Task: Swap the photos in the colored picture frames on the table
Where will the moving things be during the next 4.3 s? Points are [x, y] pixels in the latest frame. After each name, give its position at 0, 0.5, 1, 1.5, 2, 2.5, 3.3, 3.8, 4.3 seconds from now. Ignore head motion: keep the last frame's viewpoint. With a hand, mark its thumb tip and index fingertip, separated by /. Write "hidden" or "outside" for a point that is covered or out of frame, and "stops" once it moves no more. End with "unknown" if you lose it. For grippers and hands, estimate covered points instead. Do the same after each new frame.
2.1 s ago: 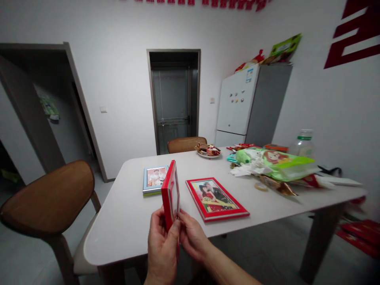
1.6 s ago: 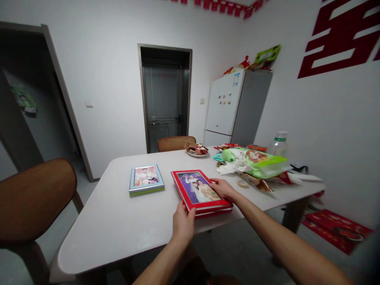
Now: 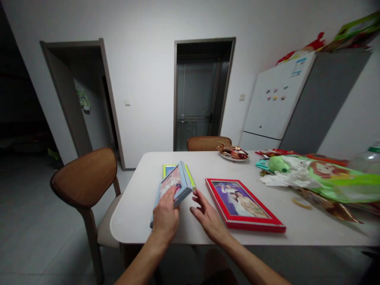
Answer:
light blue picture frame: [172, 190] [172, 214] [175, 220] [183, 221] [183, 219] [183, 220] [183, 221] [183, 222] [180, 219]
brown backing board with stand: hidden [172, 210] [176, 218] [182, 219] [182, 218] [182, 218] [181, 220] [181, 220] [179, 216]
left hand: [174, 204]/[177, 187] [164, 219]/[151, 206] [163, 247]/[155, 227] [171, 257]/[170, 241] [172, 259]/[169, 250] [171, 258]/[168, 248] [172, 260]/[169, 248] [172, 258]/[170, 248] [170, 255]/[169, 246]
right hand: [191, 209]/[193, 189] [179, 232]/[177, 208] [188, 239]/[180, 220] [197, 213]/[190, 212] [195, 208]/[192, 212] [193, 207]/[191, 211] [177, 199]/[176, 201] [181, 209]/[175, 199] [181, 234]/[179, 228]

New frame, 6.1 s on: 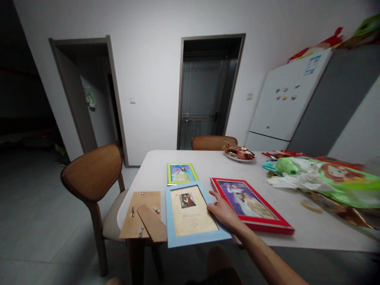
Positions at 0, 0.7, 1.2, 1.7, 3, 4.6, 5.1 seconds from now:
cream printed paper insert: [192, 211] [197, 210] [193, 209] [188, 206] hidden hidden [194, 202]
pink portrait photo: hidden hidden hidden hidden [178, 208] [188, 204] hidden
right hand: [210, 204]/[210, 190] [212, 204]/[203, 196] [207, 207]/[198, 205] [202, 205]/[199, 201] [190, 209]/[185, 200] unknown

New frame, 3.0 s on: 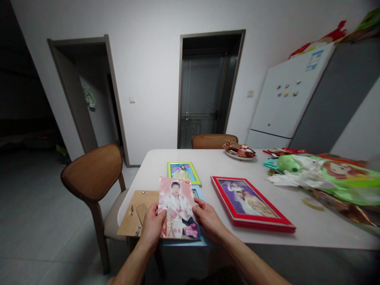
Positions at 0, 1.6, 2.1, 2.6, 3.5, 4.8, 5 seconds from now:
brown backing board with stand: [139, 213] [139, 213] [139, 213] [139, 213] [142, 212] [187, 211] [186, 211]
cream printed paper insert: hidden hidden [194, 202] [188, 210] [185, 210] hidden hidden
pink portrait photo: [178, 208] [188, 204] hidden hidden hidden hidden hidden
left hand: [169, 210]/[167, 206] [180, 209]/[181, 207] [169, 213]/[168, 207] [179, 234]/[178, 219] [149, 242]/[150, 216] [181, 236]/[181, 229] [185, 247]/[184, 234]

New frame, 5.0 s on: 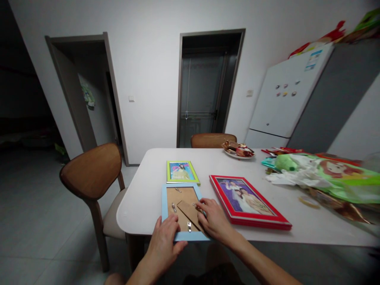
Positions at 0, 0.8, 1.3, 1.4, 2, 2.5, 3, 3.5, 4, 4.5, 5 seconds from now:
left hand: [183, 244]/[182, 232] [183, 242]/[183, 223] [182, 243]/[181, 221] [182, 244]/[181, 222] [183, 245]/[182, 228] [183, 247]/[182, 228] [184, 245]/[182, 225] [182, 245]/[180, 224] [180, 242]/[180, 223] [180, 242]/[180, 223] [180, 241]/[180, 227]
right hand: [200, 213]/[194, 207] [202, 205]/[199, 207] [174, 208]/[171, 211] [172, 209]/[169, 212] [171, 213]/[170, 217] [179, 190]/[182, 191] [181, 188]/[182, 188] [192, 231]/[185, 233] [184, 229]/[184, 232] [174, 212]/[172, 212] [171, 210]/[170, 214]

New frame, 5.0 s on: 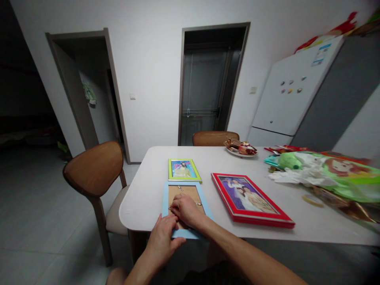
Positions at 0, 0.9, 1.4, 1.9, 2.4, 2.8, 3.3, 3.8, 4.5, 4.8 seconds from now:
light blue picture frame: [186, 207] [207, 188] [247, 185] [248, 191] stops
lime green picture frame: [184, 170] [184, 170] [184, 170] [184, 170] [186, 174] [190, 198] [180, 189] [185, 205] [185, 207] [185, 209]
brown backing board with stand: [186, 206] [207, 179] hidden hidden hidden hidden hidden hidden hidden hidden
brown backing board with stand: hidden hidden hidden hidden hidden hidden [184, 192] [185, 203] [185, 206] [184, 206]
blue photo of woman in yellow dress: [184, 169] [184, 169] [184, 169] [184, 169] [186, 173] [189, 197] hidden hidden hidden hidden
left hand: [181, 238]/[182, 224] [209, 213]/[201, 198] [232, 202]/[227, 187] [209, 190]/[204, 181] [191, 194]/[187, 185] unknown
right hand: [173, 208]/[171, 212] [199, 196]/[191, 200] [261, 183]/[256, 182] [241, 187]/[236, 179] [206, 204]/[204, 192] [207, 202]/[209, 188] [190, 201]/[188, 186] [191, 217]/[183, 208] [186, 226]/[183, 226] [177, 213]/[174, 210]

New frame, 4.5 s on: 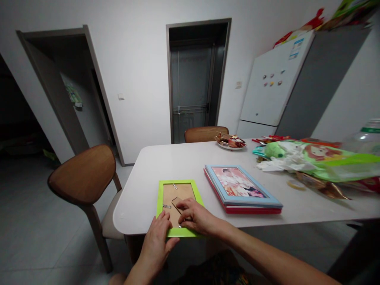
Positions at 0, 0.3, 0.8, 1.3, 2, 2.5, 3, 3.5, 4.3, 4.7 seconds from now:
brown backing board with stand: [179, 204] [179, 205] [180, 206] [180, 206] [181, 206] [181, 203] [156, 202] [141, 210] [132, 211] [132, 211]
blue photo of woman in yellow dress: hidden hidden hidden hidden hidden hidden [180, 196] [183, 203] [164, 190] [158, 206]
left hand: [173, 237]/[175, 225] [171, 238]/[174, 220] [172, 238]/[174, 221] [173, 239]/[174, 220] [174, 239]/[175, 222] [174, 236]/[175, 219] [143, 206]/[140, 198] [127, 210]/[124, 204] [160, 205]/[156, 189] [142, 223]/[136, 211]
right hand: [182, 224]/[179, 225] [172, 212]/[169, 209] [181, 200]/[178, 197] [185, 193]/[183, 195] [177, 190]/[174, 187] [186, 210]/[181, 199] [179, 201]/[177, 191] [201, 201]/[198, 187] [197, 194]/[199, 179] [204, 202]/[200, 190]

